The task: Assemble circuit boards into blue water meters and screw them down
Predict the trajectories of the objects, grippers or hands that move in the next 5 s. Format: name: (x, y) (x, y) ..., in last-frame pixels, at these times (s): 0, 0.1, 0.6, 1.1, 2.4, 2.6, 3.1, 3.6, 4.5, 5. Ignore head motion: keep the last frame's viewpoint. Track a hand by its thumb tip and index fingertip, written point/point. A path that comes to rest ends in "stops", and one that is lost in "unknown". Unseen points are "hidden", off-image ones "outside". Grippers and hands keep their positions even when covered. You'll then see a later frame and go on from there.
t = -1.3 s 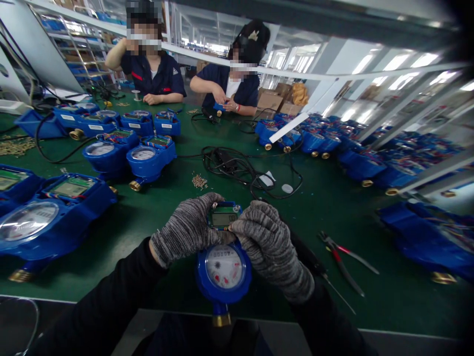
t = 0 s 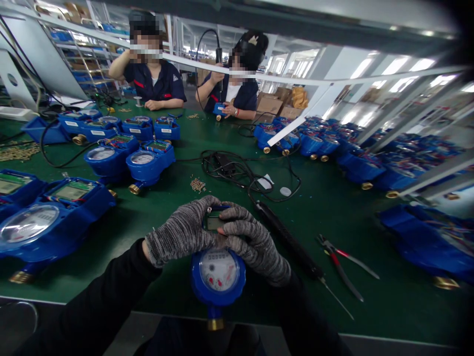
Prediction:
left hand: (235, 242)/(231, 208) (233, 239)/(231, 208) (202, 215)/(197, 208) (196, 217)/(196, 212) (185, 227)/(188, 223) (204, 230)/(199, 200) (206, 238)/(215, 207) (202, 237)/(212, 205) (189, 236)/(196, 221) (201, 244)/(216, 235)
right hand: (227, 241)/(224, 233) (227, 241)/(223, 233) (230, 235)/(227, 229) (229, 235)/(225, 230) (228, 236)/(225, 232) (235, 235)/(231, 230) (227, 237)/(221, 235) (226, 237)/(221, 235) (223, 236)/(218, 234) (230, 241)/(223, 227)

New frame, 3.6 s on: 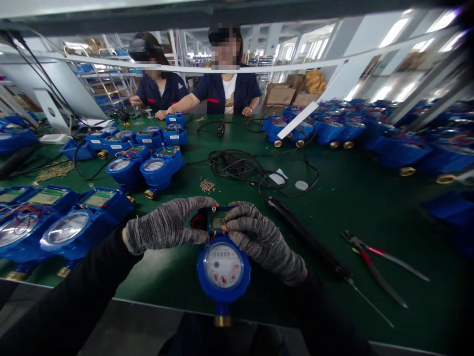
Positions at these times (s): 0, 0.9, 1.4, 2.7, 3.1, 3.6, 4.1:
green circuit board with LCD: (219, 221) (219, 219) (221, 218) (228, 220) (230, 219) (230, 219) (225, 219)
left hand: (209, 234)/(217, 204) (194, 233)/(200, 219) (206, 241)/(219, 232) (206, 243)/(221, 233) (206, 244)/(222, 236) (208, 242)/(224, 233) (213, 249)/(228, 238)
right hand: (231, 234)/(225, 231) (227, 233)/(223, 231) (235, 237)/(226, 224) (258, 247)/(250, 226) (254, 248)/(250, 225) (257, 247)/(253, 225) (242, 252)/(236, 230)

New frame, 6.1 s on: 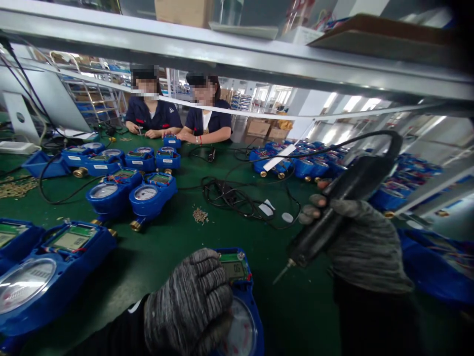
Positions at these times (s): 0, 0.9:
blue water meter: (238, 314) (228, 278)
left hand: (233, 318)/(232, 305) (223, 294)/(227, 292)

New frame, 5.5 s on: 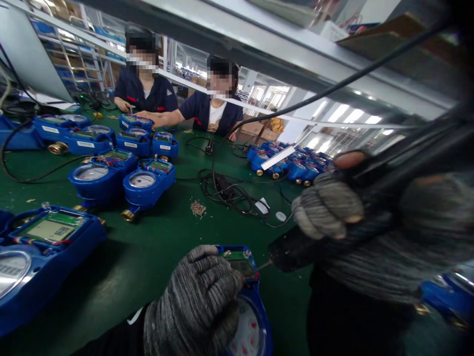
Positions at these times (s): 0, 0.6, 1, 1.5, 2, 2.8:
blue water meter: (244, 314) (229, 284) stops
black electric screwdriver: (363, 208) (261, 181) (253, 179) (252, 178) (258, 179) (274, 181)
left hand: (232, 298)/(249, 285) (169, 201)/(171, 200) (172, 201)/(173, 201) (176, 203)/(178, 204) (189, 212)/(183, 206) (194, 219)/(193, 220)
right hand: (385, 171)/(323, 163) (257, 170)/(262, 170) (244, 168)/(250, 169) (242, 169)/(248, 170) unknown

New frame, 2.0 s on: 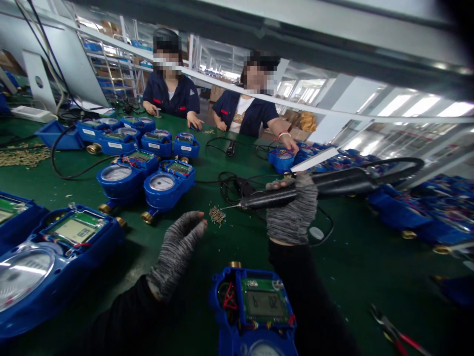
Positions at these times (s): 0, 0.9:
black electric screwdriver: (298, 191) (332, 199)
left hand: (209, 223)/(203, 214) (214, 232)/(213, 232)

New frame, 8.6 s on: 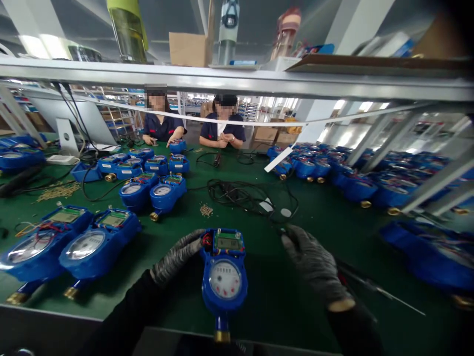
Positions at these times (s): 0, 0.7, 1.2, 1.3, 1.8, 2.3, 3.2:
black electric screwdriver: (337, 265) (346, 272) stops
right hand: (285, 239)/(287, 229) (248, 244)/(237, 231) (246, 243)/(236, 232) (245, 243)/(235, 233) stops

